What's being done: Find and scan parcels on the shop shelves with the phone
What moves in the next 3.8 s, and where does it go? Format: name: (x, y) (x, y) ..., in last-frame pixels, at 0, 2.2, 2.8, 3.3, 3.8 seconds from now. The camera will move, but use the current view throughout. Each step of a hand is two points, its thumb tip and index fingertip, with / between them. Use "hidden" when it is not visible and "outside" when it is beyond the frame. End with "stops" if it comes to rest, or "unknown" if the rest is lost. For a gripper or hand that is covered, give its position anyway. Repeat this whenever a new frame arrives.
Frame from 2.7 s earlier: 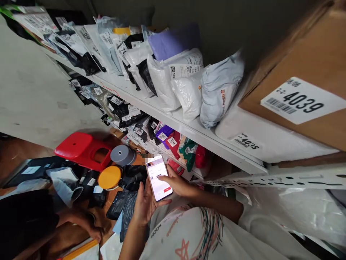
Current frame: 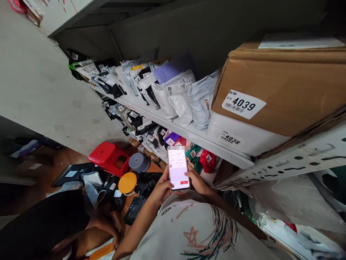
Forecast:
smartphone with lit screen: (178, 168) (160, 169) (156, 174) (157, 187) (177, 192)
right hand: (185, 173)/(178, 164) (163, 161)/(160, 166) (160, 165)/(153, 174) (162, 175)/(154, 185) (183, 185)/(174, 190)

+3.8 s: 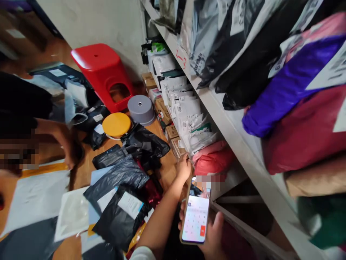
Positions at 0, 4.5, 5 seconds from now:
smartphone with lit screen: (196, 213) (205, 165) (203, 167)
right hand: (221, 210)/(191, 202) (204, 172)/(209, 162) (200, 178)/(206, 162)

